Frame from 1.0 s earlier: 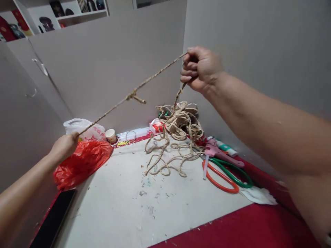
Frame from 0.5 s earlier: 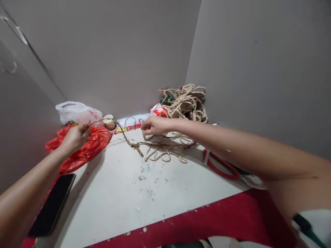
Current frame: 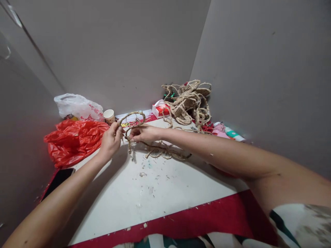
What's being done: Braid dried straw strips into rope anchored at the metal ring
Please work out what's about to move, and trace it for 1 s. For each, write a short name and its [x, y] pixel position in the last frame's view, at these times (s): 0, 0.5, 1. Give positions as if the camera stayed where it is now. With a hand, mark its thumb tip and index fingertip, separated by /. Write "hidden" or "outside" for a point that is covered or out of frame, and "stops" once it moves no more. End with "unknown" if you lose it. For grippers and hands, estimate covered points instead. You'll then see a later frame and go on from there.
braided straw rope: [129, 130] [126, 128] [121, 135]
left hand: [121, 128]/[122, 132] [120, 126]/[121, 130] [112, 127]/[113, 132]
right hand: [133, 141]/[133, 141] [126, 143]/[127, 141] [142, 125]/[140, 126]

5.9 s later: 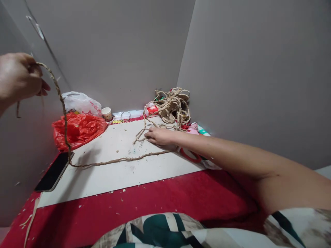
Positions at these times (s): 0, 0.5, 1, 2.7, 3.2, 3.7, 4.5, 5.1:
braided straw rope: hidden hidden [99, 155] [133, 131] [131, 130] [132, 127] [129, 126] [132, 127]
tangled bundle of straw rope: [173, 110] [175, 102] [176, 110] [171, 106] stops
right hand: [148, 141]/[145, 138] [195, 58]/[191, 58] [173, 100]/[173, 98] [128, 120]/[127, 122] [131, 131]/[131, 128] unknown

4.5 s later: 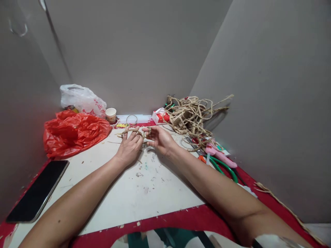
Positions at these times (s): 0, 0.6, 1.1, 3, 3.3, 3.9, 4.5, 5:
braided straw rope: [142, 134] [144, 135] [149, 134] [136, 134] stops
left hand: [138, 144]/[146, 138] [144, 148]/[146, 149] [137, 144]/[142, 145] [137, 140]/[136, 140] [137, 142]/[138, 142] [139, 141]/[138, 142] [139, 141]/[142, 141] [140, 141]/[141, 140]
right hand: [150, 128]/[144, 129] [147, 138]/[148, 139] [153, 129]/[155, 130] [136, 128]/[137, 127] [139, 127]/[140, 129] [138, 143]/[138, 144] [140, 141]/[145, 147] [137, 143]/[147, 144]

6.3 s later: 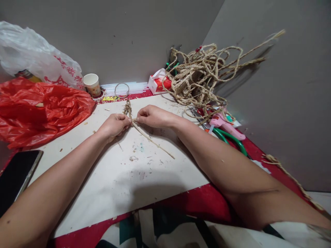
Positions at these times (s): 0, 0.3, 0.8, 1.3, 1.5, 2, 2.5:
right hand: [138, 121]/[140, 125] [134, 121]/[137, 127] [131, 139]/[135, 144] [130, 118]/[136, 125] [132, 122]/[139, 126] [130, 122]/[138, 125] [132, 122]/[136, 122]

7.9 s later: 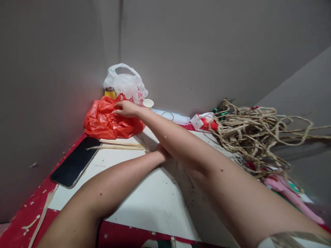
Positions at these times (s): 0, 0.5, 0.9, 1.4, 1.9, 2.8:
long flat dried straw strip: [122, 143] [104, 140] [208, 180] [177, 181] [161, 180] [159, 180]
right hand: [115, 109]/[114, 106] [113, 139]/[113, 140] [175, 115]/[169, 108] [180, 156]/[184, 158] [183, 152]/[185, 156] [186, 154]/[190, 159]

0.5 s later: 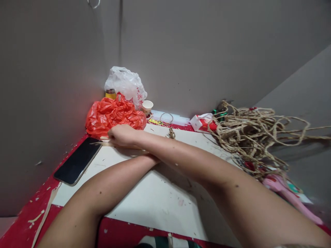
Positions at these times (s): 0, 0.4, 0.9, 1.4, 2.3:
long flat dried straw strip: [105, 140] [203, 178] [176, 181] [160, 179] [158, 179]
right hand: [113, 139]/[113, 140] [171, 116]/[166, 110] [178, 156]/[182, 157] [180, 151]/[183, 156] [184, 154]/[187, 158]

